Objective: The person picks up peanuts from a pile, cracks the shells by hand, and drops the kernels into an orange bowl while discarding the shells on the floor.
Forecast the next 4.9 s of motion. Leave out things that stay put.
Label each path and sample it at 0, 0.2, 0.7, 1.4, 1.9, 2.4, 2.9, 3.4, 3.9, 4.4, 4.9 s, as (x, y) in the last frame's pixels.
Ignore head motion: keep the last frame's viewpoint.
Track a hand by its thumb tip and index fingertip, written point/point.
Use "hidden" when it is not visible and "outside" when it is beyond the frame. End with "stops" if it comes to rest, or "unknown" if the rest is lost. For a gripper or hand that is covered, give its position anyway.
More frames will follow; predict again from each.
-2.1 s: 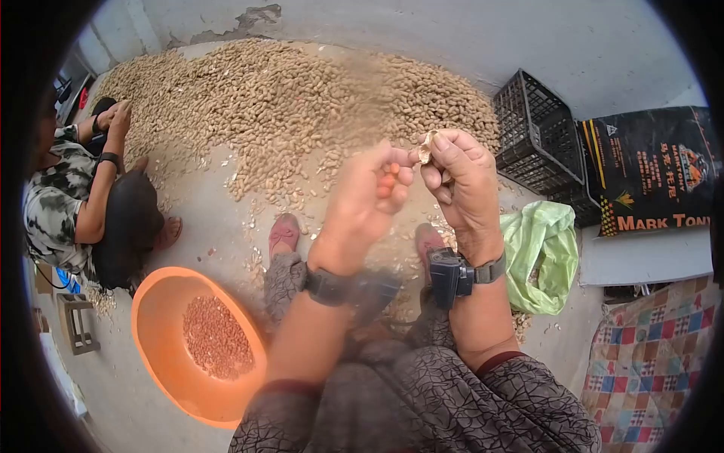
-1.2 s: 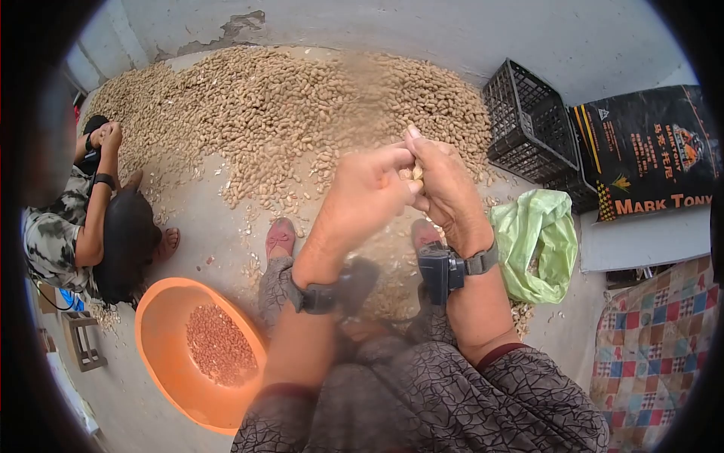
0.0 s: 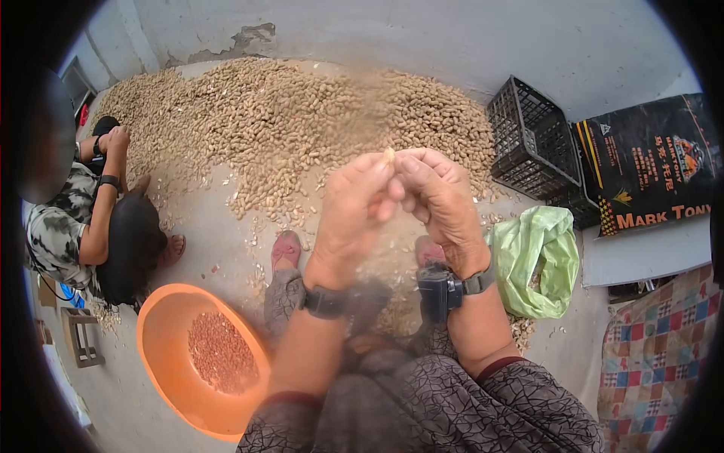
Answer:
peanut pod: (389, 156) (404, 158) (416, 169) (417, 166) (418, 164) (414, 166) (402, 158) (399, 154) (392, 155) (386, 156) (380, 157)
left hand: (385, 162)/(400, 163) (402, 167)/(416, 165) (417, 179)/(432, 161) (420, 170)/(433, 178) (410, 163)/(432, 151) (414, 170)/(430, 185) (382, 152)/(410, 170) (378, 150)/(416, 175) (383, 156)/(408, 149) (393, 155)/(412, 145) (373, 159)/(390, 151)
right hand: (405, 161)/(395, 164) (412, 153)/(395, 151) (419, 171)/(384, 166) (417, 158)/(398, 165) (415, 161)/(400, 166) (413, 162)/(404, 173) (399, 156)/(393, 167) (400, 156)/(399, 166) (411, 149)/(407, 160) (415, 145)/(406, 162) (389, 157)/(383, 176)

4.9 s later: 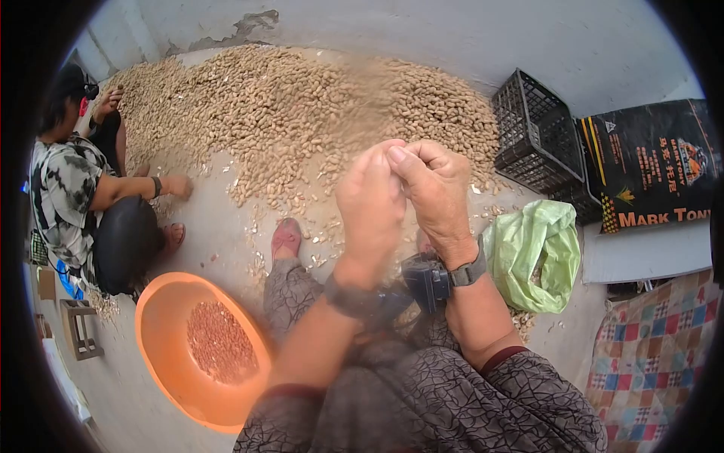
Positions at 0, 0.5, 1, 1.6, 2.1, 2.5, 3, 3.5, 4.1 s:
handful of red peanut kernels: hidden hidden hidden (398, 180) (254, 212) (185, 233) hidden hidden hidden
peanut pod: (389, 151) (383, 151) (402, 153) (403, 158) (413, 155) (405, 161) (398, 167) (378, 177) (403, 176)
left hand: (382, 152)/(399, 145) (367, 145)/(389, 141) (385, 147)/(404, 156) (394, 156)/(404, 172) (360, 140)/(380, 152) (169, 208)/(177, 211) (181, 307)/(192, 318) (312, 199)/(317, 147) (402, 183)/(406, 171)
right hand: (399, 151)/(393, 171) (399, 153)/(388, 160) (411, 158)/(404, 156) (412, 168)/(411, 162) (416, 153)/(409, 146) (418, 159)/(407, 157) (409, 168)/(401, 166) (395, 173)/(383, 180) (422, 178)/(408, 187)

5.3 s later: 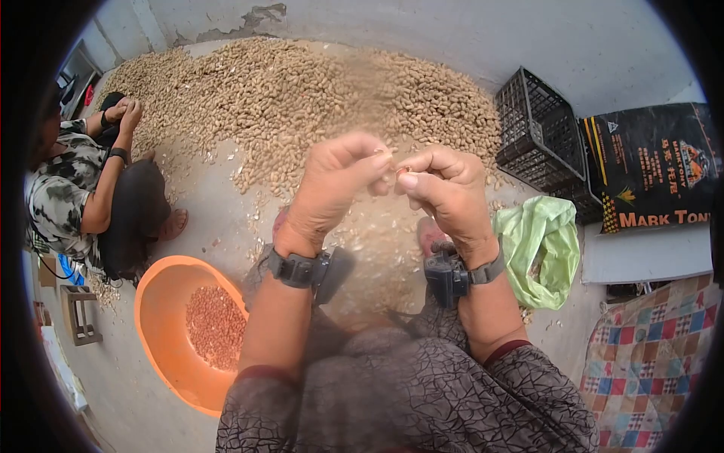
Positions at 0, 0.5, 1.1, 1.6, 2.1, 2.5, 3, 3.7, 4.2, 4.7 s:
peanut pod: hidden hidden hidden hidden (396, 152) (397, 153) (413, 163) (417, 154) (421, 148) (408, 142)
left hand: (386, 159)/(389, 161) (375, 150)/(386, 182) (372, 164)/(389, 153) (410, 172)/(415, 171) (390, 152)/(398, 150) (394, 156)/(409, 150) (409, 168)/(432, 160) (412, 149)/(429, 151) (420, 152)/(439, 156) (403, 143)/(423, 155)
right hand: (404, 176)/(404, 175) (394, 193)/(398, 191) (403, 165)/(397, 183) (414, 144)/(398, 164) (403, 156)/(400, 165) (405, 150)/(404, 144) (404, 167)/(386, 163) (410, 147)/(394, 152) (412, 147)/(396, 150) (397, 145)/(388, 150)

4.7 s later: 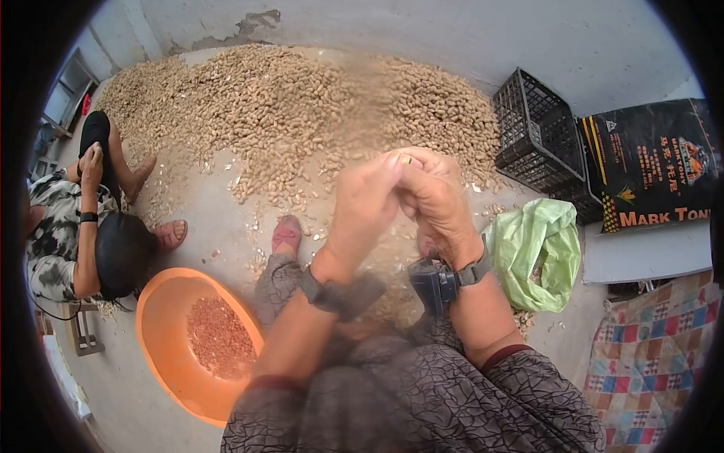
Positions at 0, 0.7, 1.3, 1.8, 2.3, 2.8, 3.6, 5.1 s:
peanut pod: (406, 160) (390, 161) (395, 174) (391, 166) (389, 177) hidden hidden hidden
peanut pod: hidden hidden hidden hidden hidden hidden (419, 199) (422, 167)
left hand: (401, 162)/(421, 172) (384, 156)/(392, 138) (389, 172)/(399, 152) (391, 167)/(392, 189) (381, 157)/(395, 177) (377, 154)/(397, 187) (420, 201)/(429, 195) (411, 173)/(423, 168)
right hand: (394, 163)/(385, 168) (391, 181)/(393, 168) (396, 188)/(398, 173) (396, 185)/(402, 194) (397, 179)/(400, 185) (392, 198)/(403, 200) (431, 147)/(401, 176) (416, 170)/(402, 167)

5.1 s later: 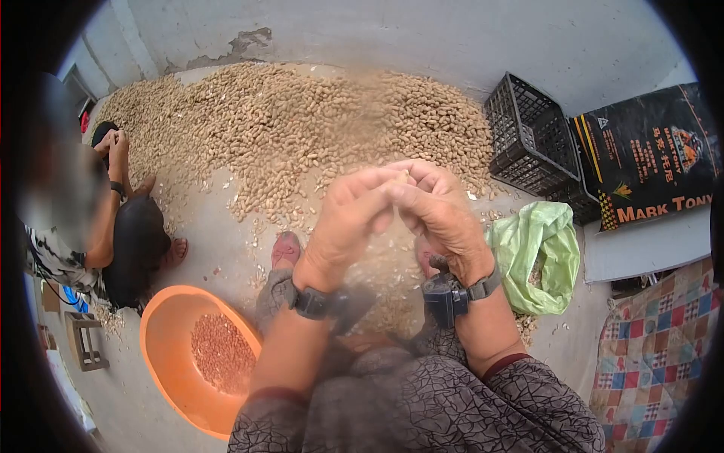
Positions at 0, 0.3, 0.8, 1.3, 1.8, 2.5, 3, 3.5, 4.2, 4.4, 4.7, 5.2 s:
peanut pod: (404, 178) (409, 178) (397, 172) (386, 167) (378, 166) (371, 167) (375, 172) (384, 176) hidden hidden hidden hidden
left hand: (394, 184)/(406, 178) (407, 190)/(421, 178) (411, 199)/(424, 202) (381, 172)/(396, 156) (375, 170)/(392, 158) (377, 197)/(376, 181) (363, 164)/(374, 183) (367, 183)/(380, 175) (411, 198)/(418, 194) (372, 174)/(378, 176) (367, 167)/(376, 166) (368, 168)/(381, 173)
right hand: (397, 180)/(385, 179) (400, 182)/(384, 182) (403, 175)/(393, 190) (406, 159)/(400, 177) (384, 167)/(379, 181) (375, 181)/(373, 182) (376, 189)/(380, 187) (397, 169)/(395, 179) (408, 149)/(385, 183) (411, 153)/(389, 168) (400, 166)/(394, 173) (403, 160)/(397, 178)

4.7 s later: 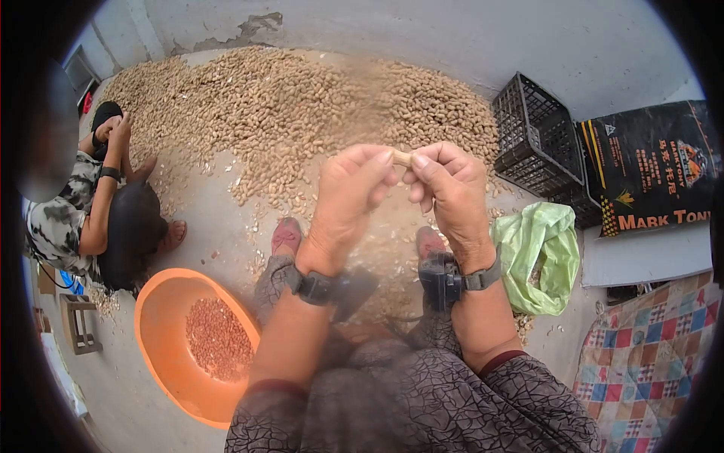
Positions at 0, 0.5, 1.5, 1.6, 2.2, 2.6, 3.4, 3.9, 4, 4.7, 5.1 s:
peanut pod: (402, 159) (405, 164) hidden hidden (291, 160) (304, 154) hidden hidden hidden hidden hidden
left hand: (384, 154)/(393, 153) (385, 155)/(397, 160) (294, 159)/(305, 163) (290, 161)/(301, 164) (288, 161)/(301, 167) (284, 138)/(313, 160) (315, 154)/(324, 157) (311, 161)/(322, 163) (315, 161)/(327, 163) (321, 167)/(332, 166) (320, 163)/(333, 165)
right hand: (418, 155)/(410, 161) (420, 149)/(412, 167) (400, 158)/(403, 168) (397, 157)/(401, 166) (390, 186)/(392, 191) (382, 184)/(385, 184) (391, 173)/(394, 177) (401, 181)/(399, 183) (407, 176)/(403, 181) (404, 178)/(405, 181) (395, 176)/(394, 177)

